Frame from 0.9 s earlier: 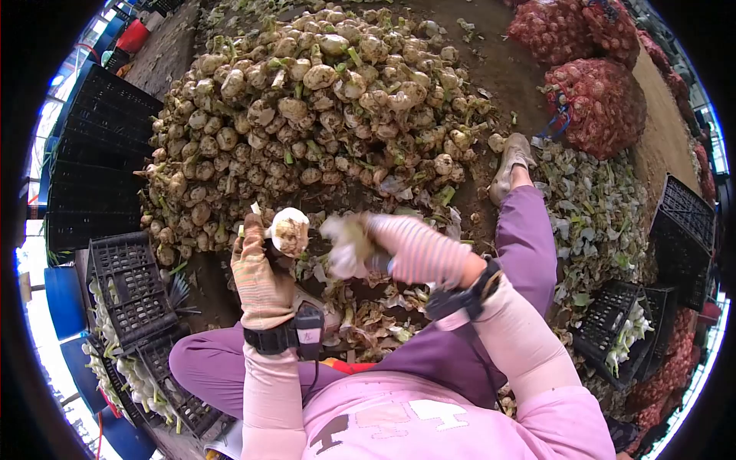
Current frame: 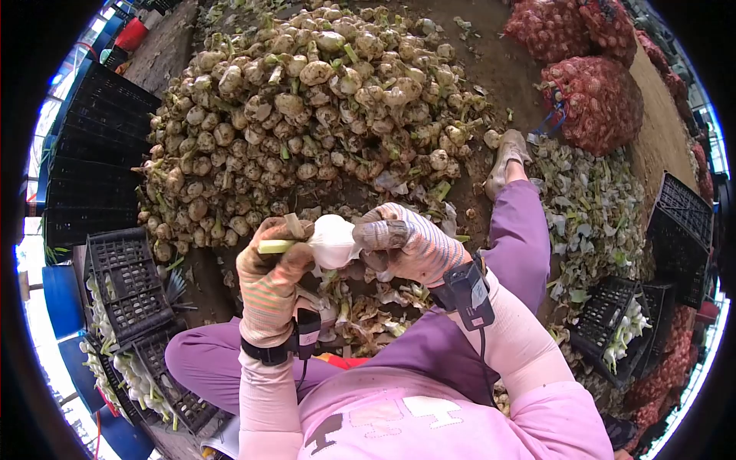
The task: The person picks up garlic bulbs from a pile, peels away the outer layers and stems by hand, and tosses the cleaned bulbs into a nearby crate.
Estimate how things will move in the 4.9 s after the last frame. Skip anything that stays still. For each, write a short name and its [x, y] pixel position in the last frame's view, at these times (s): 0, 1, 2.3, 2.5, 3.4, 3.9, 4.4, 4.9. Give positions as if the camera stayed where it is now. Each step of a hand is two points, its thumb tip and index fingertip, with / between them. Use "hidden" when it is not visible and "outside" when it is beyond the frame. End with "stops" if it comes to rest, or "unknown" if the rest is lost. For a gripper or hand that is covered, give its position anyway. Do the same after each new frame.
garlic bulb: hidden hidden [345, 254] [346, 238] [356, 231] [258, 218] hidden hidden
left hand: [296, 243]/[297, 223] [164, 279]/[159, 257] [367, 270]/[367, 229] [363, 247]/[344, 206] [334, 226]/[332, 217] [229, 221]/[240, 215] [257, 190]/[255, 176] [334, 188]/[323, 179]
right hand: [354, 243]/[353, 263] [358, 261]/[337, 243] [377, 246]/[354, 251] [370, 216]/[353, 218] [370, 198]/[362, 199] [362, 224]/[355, 211] [371, 282]/[355, 265] [390, 214]/[375, 192]

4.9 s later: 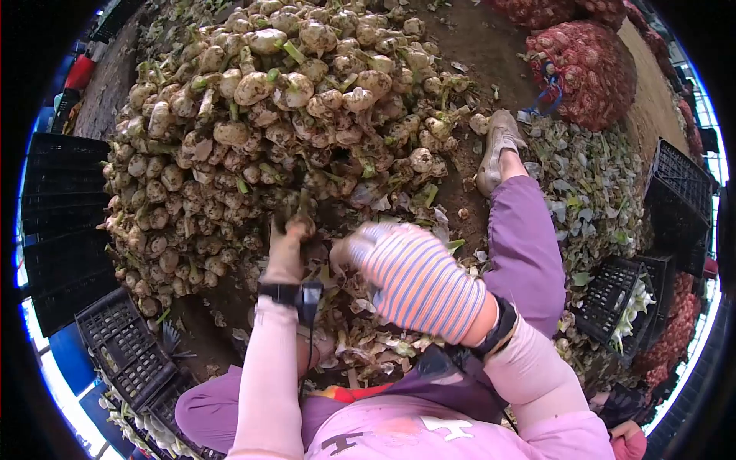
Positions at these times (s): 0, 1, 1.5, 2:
garlic bulb: [301, 227] [323, 338] [324, 314] [343, 320]
left hand: [304, 223]/[290, 208] [354, 328]/[280, 303] [274, 293]/[276, 268] [324, 335]/[316, 315]
right hand: [371, 281]/[349, 257] [346, 333]/[318, 301] [354, 303]/[332, 291] [346, 262]/[344, 249]

